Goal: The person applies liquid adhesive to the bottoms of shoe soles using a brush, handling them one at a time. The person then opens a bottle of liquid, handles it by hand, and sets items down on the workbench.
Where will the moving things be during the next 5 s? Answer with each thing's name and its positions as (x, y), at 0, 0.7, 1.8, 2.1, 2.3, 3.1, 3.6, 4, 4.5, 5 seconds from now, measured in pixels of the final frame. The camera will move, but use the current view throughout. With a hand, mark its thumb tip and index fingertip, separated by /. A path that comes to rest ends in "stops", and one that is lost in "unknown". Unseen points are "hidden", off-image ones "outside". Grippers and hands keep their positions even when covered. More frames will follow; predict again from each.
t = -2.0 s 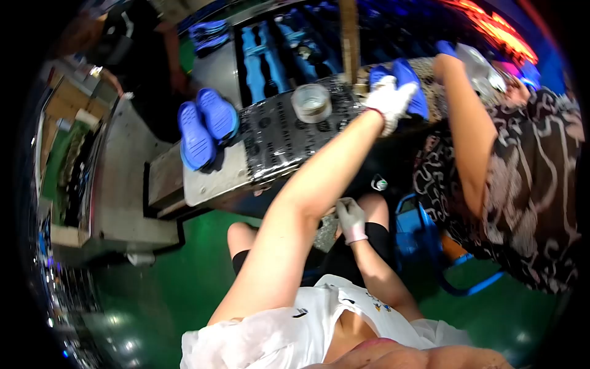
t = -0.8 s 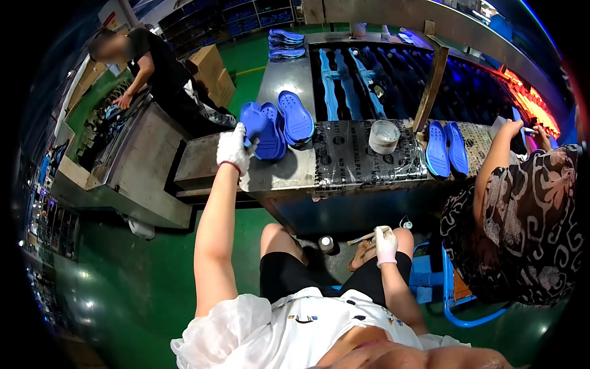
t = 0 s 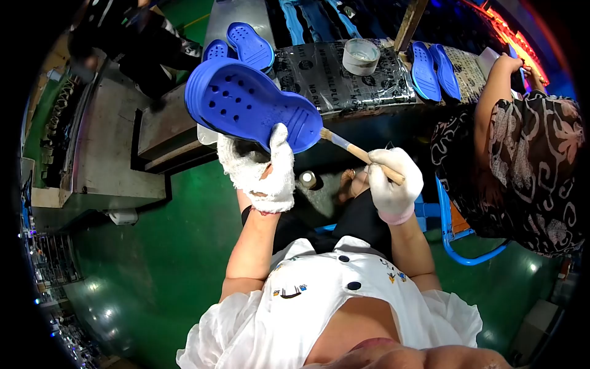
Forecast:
wooden-handled glue brush: (361, 155) (367, 168) (355, 168) (342, 181) (338, 181) (354, 171) (343, 174) (350, 184) (345, 184) (350, 177)
blue shoe sole: (254, 106) (251, 114) (429, 79) (429, 79) (429, 79) (429, 79) hidden hidden hidden hidden
blue shoe sole: (250, 45) (250, 45) (250, 45) (250, 45) (238, 68) (247, 90) (250, 121) (251, 125) (253, 131) (369, 96)
left hand: (283, 128)/(231, 114) (276, 131)/(225, 124) (411, 77)/(410, 67) (266, 91)/(257, 90) (245, 95)/(238, 91) (257, 112)/(254, 108) (287, 149)/(266, 141) (289, 152)/(267, 146) (294, 153)/(274, 149) (384, 135)/(368, 112)
right hand: (374, 161)/(377, 153) (375, 175)/(380, 168) (368, 163)/(366, 163) (353, 174)/(352, 173) (349, 174)/(348, 174) (368, 170)/(367, 166) (351, 183)/(355, 175) (359, 189)/(360, 186) (357, 189)/(357, 185) (362, 176)/(362, 174)

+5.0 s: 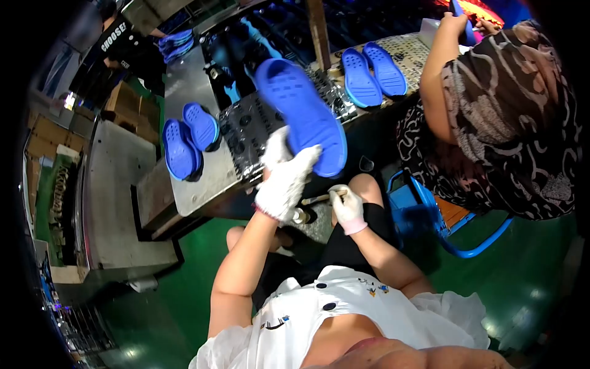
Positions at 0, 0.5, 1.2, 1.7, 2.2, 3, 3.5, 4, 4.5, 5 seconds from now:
wooden-handled glue brush: (321, 197) (320, 195) (322, 200) (286, 196) (288, 206) (283, 211) (311, 203) (325, 199) (325, 203) (329, 202)
blue shoe sole: (302, 115) (383, 63) (383, 63) (383, 63) (383, 63) hidden hidden hidden hidden hidden
blue shoe sole: (178, 149) (178, 149) (171, 156) (190, 183) (200, 189) (203, 193) (323, 137) (372, 74) stops
blue shoe sole: (201, 125) (201, 125) (201, 125) (201, 125) (201, 125) (201, 125) (201, 125) (201, 125) (199, 140) (218, 180)
left hand: (317, 148)/(300, 132) (334, 99)/(329, 85) (167, 170)/(170, 172) (218, 198)/(198, 197) (225, 201)/(208, 204) (232, 202)/(211, 204) (319, 152)/(305, 141) (294, 120)/(293, 110) (219, 164)/(214, 160) (218, 203)/(216, 196)
right hand: (332, 193)/(332, 191) (330, 187)/(330, 187) (329, 191)/(331, 190) (305, 205)/(300, 193) (300, 212)/(296, 204) (296, 215)/(290, 210) (338, 196)/(338, 194) stops

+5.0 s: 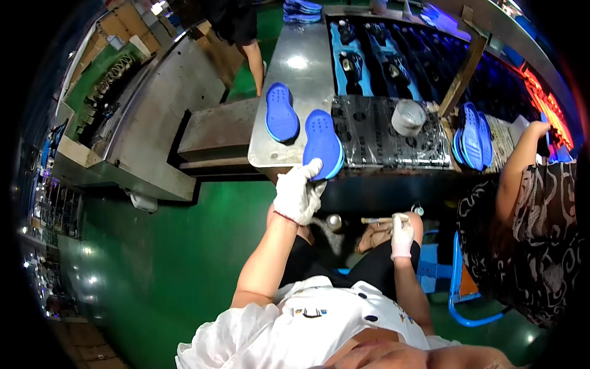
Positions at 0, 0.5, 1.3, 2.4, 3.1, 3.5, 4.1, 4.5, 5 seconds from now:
wooden-handled glue brush: (383, 220) (395, 213) (386, 219) (408, 215) (400, 217) (391, 216) (416, 178) (426, 118) (424, 120)
blue shoe sole: (322, 144) (307, 158) (303, 161) (321, 160) (480, 129) (484, 133) stops
blue shoe sole: (281, 113) (281, 113) (281, 113) (281, 113) (281, 113) (281, 113) (262, 141) (260, 156) (261, 155)
left hand: (315, 163)/(314, 157) (349, 181)/(324, 165) (348, 183)/(323, 168) (370, 188)/(349, 167) (493, 150)/(477, 134) (380, 120)/(383, 110) (247, 151)/(249, 157) (248, 172)/(252, 172) (249, 167)/(253, 177)
right hand: (395, 217)/(393, 216) (402, 224)/(405, 216) (393, 226)/(397, 221) (411, 222)/(416, 217) (409, 217)/(408, 215) (404, 215)/(402, 214) (440, 184)/(436, 180) (425, 115)/(426, 115) (426, 121)/(429, 116)

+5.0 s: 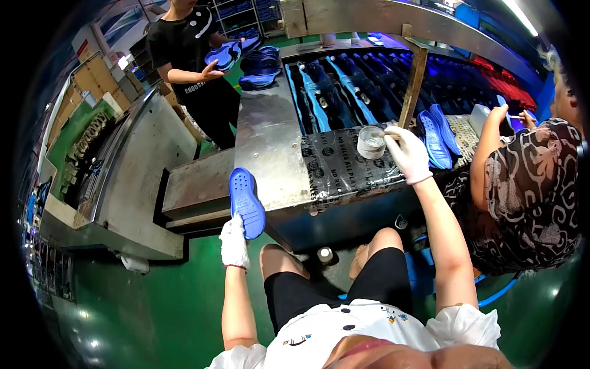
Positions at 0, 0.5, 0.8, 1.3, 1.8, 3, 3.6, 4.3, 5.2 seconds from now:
wooden-handled glue brush: (385, 137) (398, 164) (370, 220) (363, 217) (369, 223) (370, 242) (354, 246) (360, 247) (365, 234)
blue shoe sole: (246, 202) (245, 191) (264, 192) (276, 193) (279, 191) (431, 146) stops
blue shoe sole: hidden hidden (279, 127) (279, 127) (279, 127) (279, 127) (279, 126) (288, 165) (290, 194)
left hand: (237, 215)/(243, 223) (265, 207)/(256, 202) (299, 210)/(275, 210) (312, 214)/(288, 212) (314, 214)/(292, 213) (435, 152)/(427, 160) (291, 155)/(284, 151) (288, 198)/(280, 189) (322, 212)/(302, 204)
right hand: (387, 137)/(389, 131) (414, 164)/(413, 158) (385, 220)/(383, 213) (372, 219)/(373, 213) (375, 222)/(376, 218) (374, 236)/(374, 236) (366, 236)/(366, 237) (369, 237)/(369, 239) (370, 238)/(375, 231)

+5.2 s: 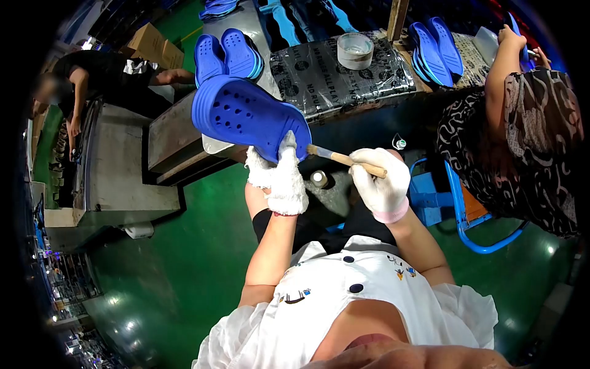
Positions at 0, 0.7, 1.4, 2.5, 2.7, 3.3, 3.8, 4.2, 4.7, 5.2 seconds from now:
wooden-handled glue brush: (346, 160) (359, 164) (376, 151) (362, 163) (363, 161) (357, 165) (359, 164) (372, 135) (357, 142) (369, 147)
blue shoe sole: (251, 118) (253, 124) (250, 114) (441, 32) (444, 39) stops
blue shoe sole: hidden hidden hidden hidden (231, 39) (210, 56) (207, 72) (225, 132) (248, 122) (252, 118)
left hand: (289, 135)/(266, 128) (295, 138)/(268, 129) (274, 125)/(267, 118) (462, 42)/(447, 43) (458, 45)/(438, 33) (201, 71)/(191, 78) (203, 95)/(206, 92) (272, 128)/(250, 127) (292, 134)/(269, 129) (298, 132)/(266, 123)
right hand: (354, 166)/(358, 156) (373, 162)/(368, 157) (389, 148)/(386, 146) (372, 153)/(369, 155) (371, 153)/(368, 156) (367, 153)/(367, 156) (368, 153)/(369, 155) (391, 143)/(389, 131) (367, 148)/(368, 139) (375, 153)/(376, 145)

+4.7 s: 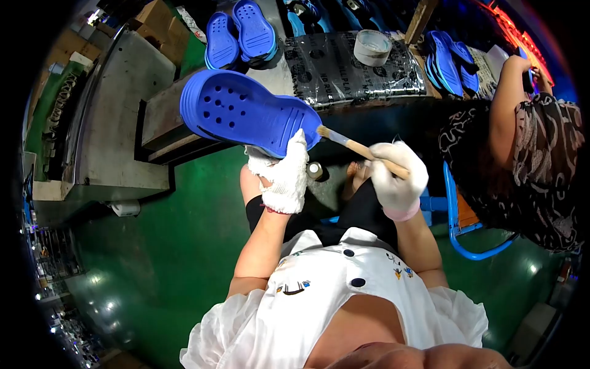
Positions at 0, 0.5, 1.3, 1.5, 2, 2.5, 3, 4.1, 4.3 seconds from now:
wooden-handled glue brush: (362, 150) (373, 156) (364, 164) (364, 163) (356, 163) (354, 166) (376, 135) (355, 131) (358, 128)
blue shoe sole: (251, 113) (255, 108) (444, 71) (447, 59) (447, 59) (447, 59) (447, 59) hidden hidden
blue shoe sole: (254, 29) (254, 29) (254, 29) (254, 29) (252, 26) (256, 56) (233, 62) (239, 83) (241, 83)
left hand: (296, 131)/(273, 123) (302, 130)/(270, 117) (449, 84)/(437, 75) (451, 71)/(434, 55) (265, 60)/(259, 55) (249, 79)/(244, 75) (272, 90)/(248, 77) (292, 104)/(265, 101) (293, 103)/(267, 97)
right hand: (372, 157)/(374, 150) (378, 162)/(381, 156) (379, 159)/(378, 159) (378, 159)/(376, 159) (370, 156)/(369, 157) (368, 157)/(366, 157) (393, 140)/(392, 134) (362, 140)/(366, 130) (363, 139)/(368, 129)

